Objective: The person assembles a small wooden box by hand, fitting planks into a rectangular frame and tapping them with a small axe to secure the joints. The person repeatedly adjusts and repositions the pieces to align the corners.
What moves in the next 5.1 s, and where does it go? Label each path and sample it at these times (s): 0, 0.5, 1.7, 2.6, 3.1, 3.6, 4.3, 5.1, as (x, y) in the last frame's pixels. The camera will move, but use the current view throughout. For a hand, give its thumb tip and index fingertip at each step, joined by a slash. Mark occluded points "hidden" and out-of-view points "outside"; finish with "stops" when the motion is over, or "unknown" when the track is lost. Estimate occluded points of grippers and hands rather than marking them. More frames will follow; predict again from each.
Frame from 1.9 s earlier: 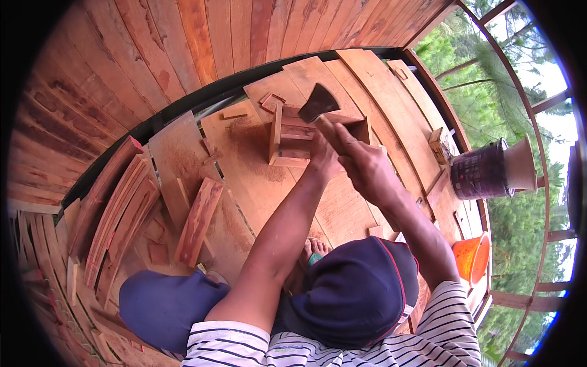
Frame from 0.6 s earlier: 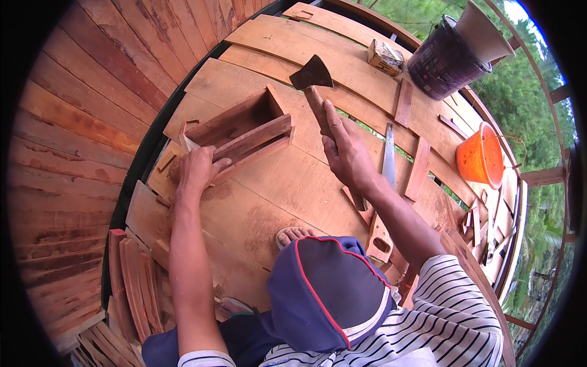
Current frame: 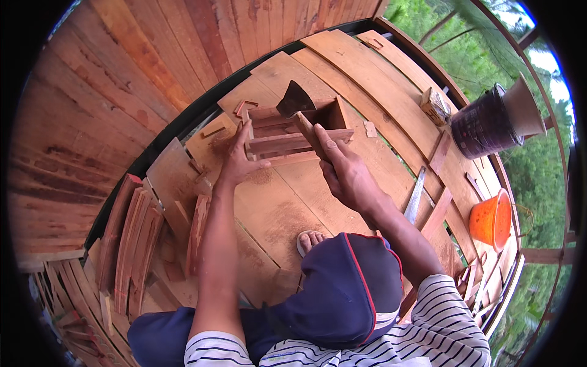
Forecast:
small axe with wooden handle: (310, 131) (283, 136) (363, 145) (359, 151) (300, 160) (299, 168) (371, 158) (366, 148)
reddish wooden side plank: (298, 141) (301, 143) (306, 153) (304, 155) (308, 154) (311, 156) (308, 158) (303, 154)
left hand: (272, 161)/(255, 123) (269, 157)/(267, 140) (310, 158)/(300, 152) (310, 158)/(300, 152) (288, 132)/(287, 149) (314, 151)/(305, 167) (320, 167)/(309, 152) (316, 156)/(308, 148)
right hand: (327, 165)/(322, 122) (302, 169)/(288, 134) (370, 168)/(371, 139) (363, 175)/(367, 147) (322, 190)/(312, 155) (315, 200)/(305, 168) (371, 184)/(379, 153) (369, 174)/(370, 144)

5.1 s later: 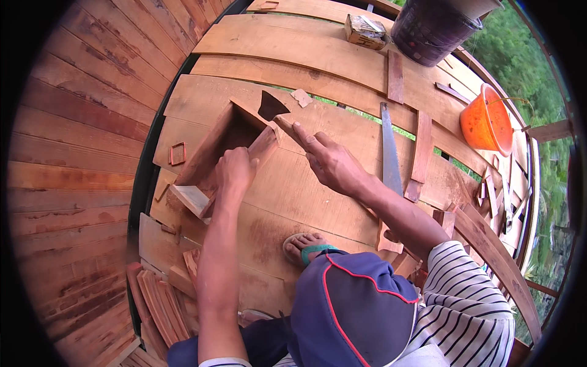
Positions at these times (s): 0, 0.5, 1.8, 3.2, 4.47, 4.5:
small axe with wooden handle: (293, 131) (263, 172) (323, 175) (242, 178) (238, 201) (239, 200)
small open wooden box frame: (225, 156) (226, 159) (231, 172) (255, 189) (251, 193) (251, 193)
reddish wooden side plank: (243, 168) (239, 176) (250, 173) (253, 207) (248, 214) (248, 214)
left hand: (256, 162)/(245, 158) (235, 164)/(240, 179) (258, 180)/(252, 175) (237, 196)/(210, 202) (241, 205)/(224, 203) (240, 205)/(223, 202)
right hand: (313, 156)/(295, 125) (296, 193)/(269, 163) (318, 191)/(325, 163) (262, 190)/(244, 168) (254, 206)/(235, 185) (253, 205)/(234, 184)

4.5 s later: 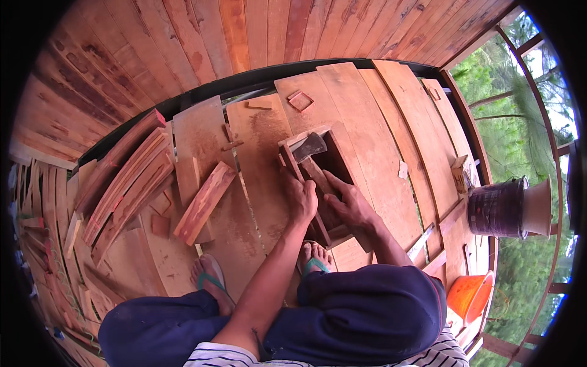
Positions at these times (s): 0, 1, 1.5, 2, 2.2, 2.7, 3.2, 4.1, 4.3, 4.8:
small axe with wooden handle: (321, 179) (331, 163) (326, 156) (327, 152) (323, 158) (326, 145) (328, 148) (326, 155) (331, 151) (334, 152)
left hand: (309, 181)/(297, 166) (312, 177)/(297, 159) (313, 177)/(301, 159) (314, 172)/(298, 157) (316, 167)/(301, 156) (314, 166)/(296, 152) (314, 179)/(294, 157) (315, 169)/(293, 147) (315, 174)/(291, 151) (315, 173)/(294, 154)
right hand: (329, 194)/(330, 166) (337, 187)/(341, 157) (335, 185)/(333, 153) (338, 179)/(336, 148) (338, 180)/(333, 149) (338, 176)/(333, 145) (343, 174)/(340, 144) (345, 175)/(339, 146) (347, 178)/(340, 148) (347, 181)/(339, 150)

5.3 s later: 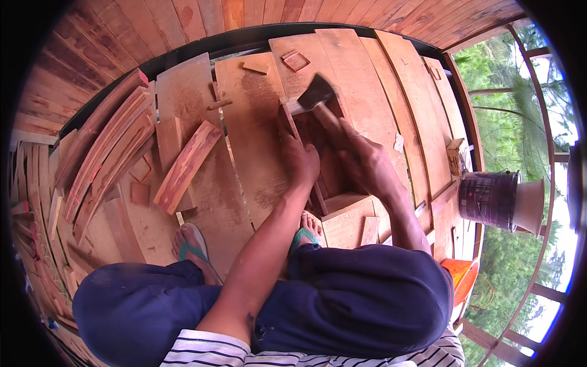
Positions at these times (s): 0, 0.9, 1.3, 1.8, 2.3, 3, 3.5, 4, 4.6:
small axe with wooden handle: (330, 124) (337, 149) (342, 141) (332, 142) (333, 139) (332, 132) (324, 142) (323, 134) (341, 142)
reddish wooden side plank: (304, 161) (319, 156) (317, 156) (313, 154) (312, 154) (298, 156) (300, 157) (298, 154) (304, 156)
left hand: (307, 141)/(284, 117) (321, 126)/(296, 118) (318, 130)/(296, 116) (317, 124)/(296, 104) (313, 125)/(294, 104) (295, 121)/(281, 104) (295, 120)/(283, 103) (292, 122)/(281, 103) (305, 122)/(294, 103)
right hand: (350, 153)/(351, 119) (345, 166)/(344, 139) (345, 160)/(350, 133) (338, 158)/(341, 132) (336, 160)/(337, 135) (335, 158)/(338, 132) (328, 159)/(331, 131) (332, 156)/(335, 128) (345, 165)/(348, 140)

